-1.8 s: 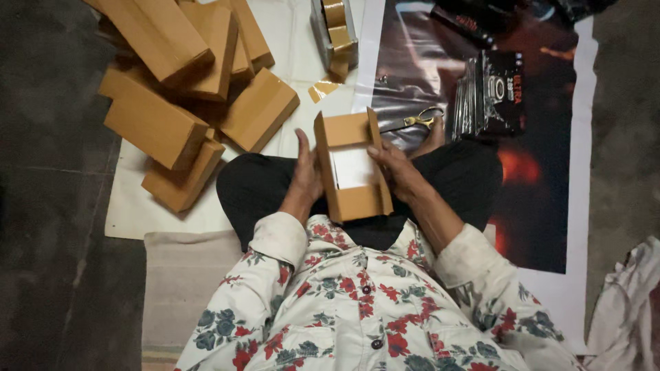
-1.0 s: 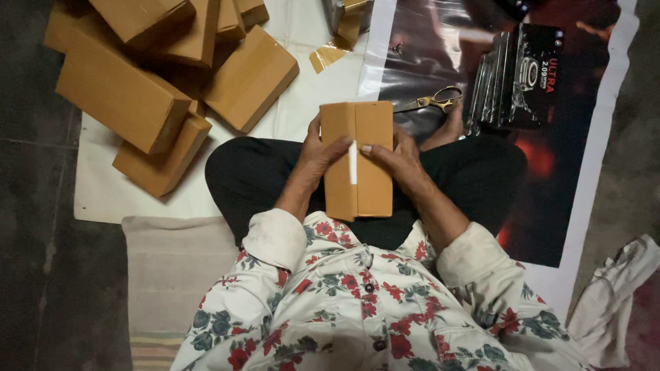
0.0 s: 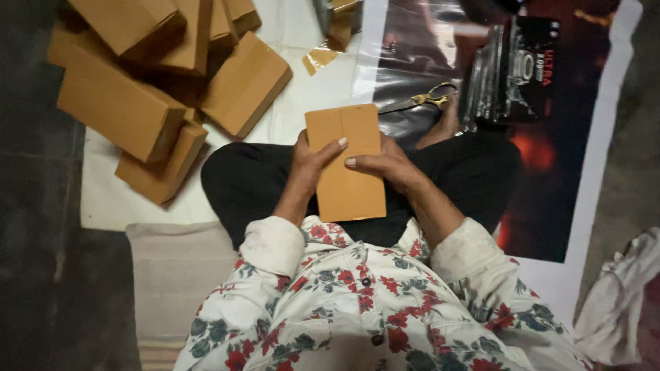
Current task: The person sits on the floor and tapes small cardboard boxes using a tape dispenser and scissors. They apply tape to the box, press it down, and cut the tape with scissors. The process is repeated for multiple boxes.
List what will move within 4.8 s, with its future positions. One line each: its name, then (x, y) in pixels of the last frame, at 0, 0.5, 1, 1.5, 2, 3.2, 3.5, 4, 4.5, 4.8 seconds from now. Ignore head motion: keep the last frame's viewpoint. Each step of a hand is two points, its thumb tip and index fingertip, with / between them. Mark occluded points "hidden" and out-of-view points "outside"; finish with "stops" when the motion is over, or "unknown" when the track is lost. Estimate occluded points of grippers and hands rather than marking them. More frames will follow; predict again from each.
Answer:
small brown cardboard box: (345, 163) (345, 166) (353, 166) (231, 120) (238, 134) (241, 134) (230, 138) (231, 133) (236, 114) (235, 103)
strip of brown packing tape: (323, 55) (323, 55) (323, 55) (323, 55) (344, 42) (349, 21) (324, 32) (330, 30) (334, 12) (345, 17)
left hand: (340, 140)/(332, 128) (343, 143)/(339, 128) (353, 143)/(346, 126) (198, 119)/(198, 92) (194, 141)/(200, 108) (210, 146)/(214, 109) (198, 155)/(205, 116) (198, 139)/(204, 103) (200, 110)/(210, 76) (200, 94)/(211, 62)
right hand: (351, 163)/(348, 134) (350, 168)/(350, 139) (358, 165)/(358, 134) (361, 105)/(361, 104) (307, 61)/(311, 50) (312, 47)/(310, 35) (351, 35)/(353, 30) (334, 36)/(342, 40) (332, 20)/(340, 25) (350, 50)/(346, 52)

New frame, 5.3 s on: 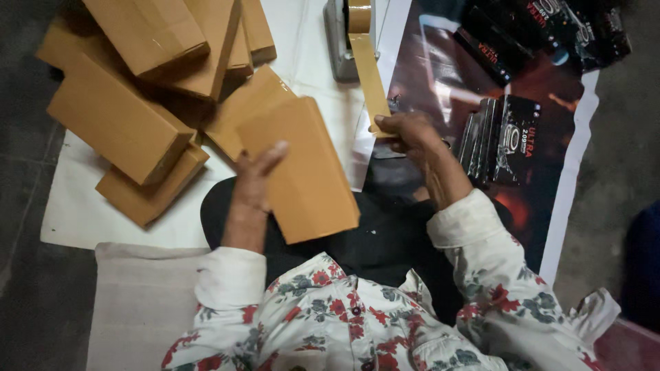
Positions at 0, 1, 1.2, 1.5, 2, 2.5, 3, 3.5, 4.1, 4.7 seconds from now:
small brown cardboard box: (299, 170) (374, 189) (378, 190) (385, 179) (400, 186) (403, 176) (401, 178) (397, 173) (409, 184) (404, 181)
strip of brown packing tape: (370, 85) (382, 82) (379, 86) (374, 83) (378, 86) (391, 86) (382, 84) (383, 89) (387, 92) (388, 93)
left hand: (283, 148)/(276, 129) (375, 162)/(369, 161) (381, 163)/(376, 164) (381, 155)/(372, 159) (393, 160)/(386, 163) (393, 151)/(386, 155) (391, 152)/(371, 145) (390, 150)/(360, 150) (402, 157)/(373, 159) (404, 155)/(368, 152)
right hand: (378, 118)/(377, 124) (402, 114)/(404, 120) (402, 115)/(400, 123) (398, 123)/(399, 130) (398, 136)/(398, 140) (414, 126)/(407, 127) (406, 133)/(408, 136) (404, 136)/(411, 133) (406, 134)/(426, 127) (407, 136)/(421, 134)

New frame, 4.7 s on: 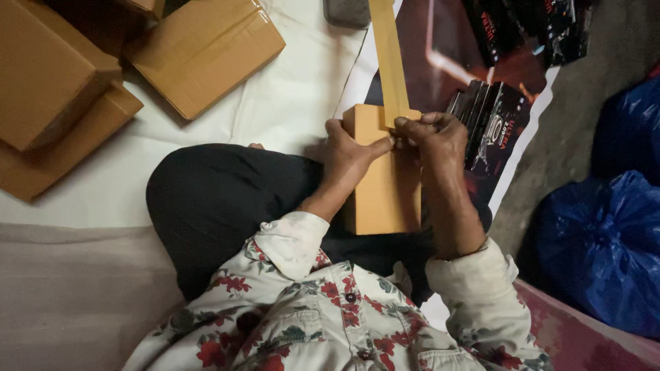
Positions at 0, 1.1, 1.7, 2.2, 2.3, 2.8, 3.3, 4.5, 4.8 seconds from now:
small brown cardboard box: (385, 169) (383, 157) (383, 159) (383, 151) (381, 150) (371, 123) (369, 116) (356, 114) (339, 114)
strip of brown packing tape: (390, 62) (391, 57) (401, 41) (407, 27) (404, 28) (387, 39) (396, 29) (372, 41) (353, 48)
left hand: (391, 140)/(346, 127) (392, 128)/(345, 114) (392, 135)/(352, 103) (394, 114)/(368, 92) (401, 121)/(370, 88) (383, 134)/(366, 93) (374, 131)/(357, 86) (322, 45)/(359, 72) outside/(371, 36)
right hand: (403, 120)/(417, 120) (405, 127)/(409, 136) (391, 119)/(390, 117) (392, 118)/(390, 105) (391, 116)/(394, 98) (367, 136)/(391, 101) (378, 97)/(380, 89) (370, 83)/(345, 91) (363, 95)/(345, 105)

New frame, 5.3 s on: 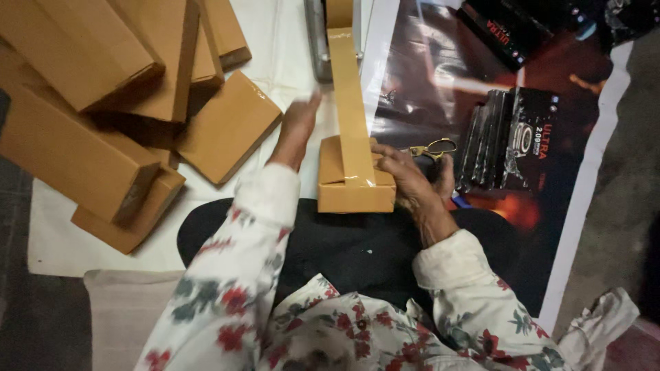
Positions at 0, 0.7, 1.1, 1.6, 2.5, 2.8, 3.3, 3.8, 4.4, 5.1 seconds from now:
small brown cardboard box: (356, 177) (353, 167) (353, 165) (359, 159) (363, 169) (364, 168) (364, 168) (365, 169) (363, 170) (360, 168)
strip of brown packing tape: (350, 103) (350, 112) (351, 118) (358, 113) (357, 127) (356, 128) (355, 128) stops
left hand: (322, 87)/(315, 105) (346, 154)/(347, 142) (338, 130)/(330, 121) (340, 121)/(332, 113) (324, 113)/(330, 125) (323, 113)/(330, 125) (323, 113)/(332, 124) (324, 115)/(333, 126) (324, 116)/(333, 126) (333, 117)/(332, 122)
right hand: (376, 159)/(364, 146) (368, 156)/(372, 125) (367, 158)/(377, 122) (385, 122)/(376, 114) (380, 108)/(367, 112) (381, 107)/(364, 111) (381, 107)/(365, 116) (383, 108)/(365, 118) (381, 110)/(364, 119) (379, 138)/(384, 117)

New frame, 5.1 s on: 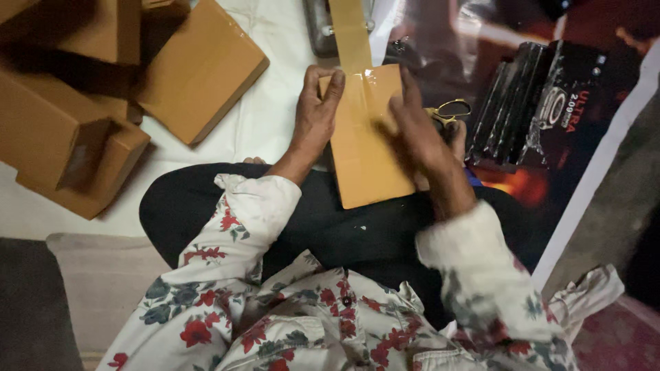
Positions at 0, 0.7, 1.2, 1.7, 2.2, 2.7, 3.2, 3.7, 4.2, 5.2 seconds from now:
left hand: (339, 73)/(337, 78) (337, 72)/(337, 79) (335, 74)/(333, 82) (333, 72)/(330, 81) (339, 78)/(338, 81) (341, 79)/(337, 83) (357, 94)/(341, 87) (359, 88)/(339, 83) stops
right hand: (393, 102)/(399, 74) (356, 132)/(424, 59) (351, 74)/(401, 35) (356, 182)/(421, 121) (348, 73)/(425, 37) (371, 189)/(421, 120) (368, 117)/(422, 86) (372, 200)/(421, 111) (358, 211)/(399, 125) (364, 154)/(385, 120)

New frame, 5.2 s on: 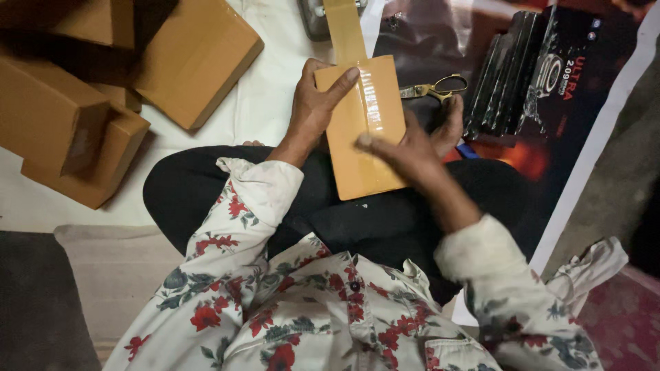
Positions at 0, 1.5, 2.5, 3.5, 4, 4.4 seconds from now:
small brown cardboard box: (363, 128) (362, 94) (354, 87) (337, 83) (335, 60) (337, 41)
strip of brown packing tape: (354, 78) (355, 11) (354, 13) (339, 1) outside outside
left hand: (354, 73)/(335, 74) (364, 47)/(333, 23) (340, 39)/(331, 17) (342, 62)/(316, 27) (353, 46)/(321, 8) (354, 37)/outside
right hand: (362, 141)/(380, 107) (376, 45)/(368, 38) (364, 53)/(368, 24) (359, 56)/(366, 22) (332, 6)/(341, 15) outside

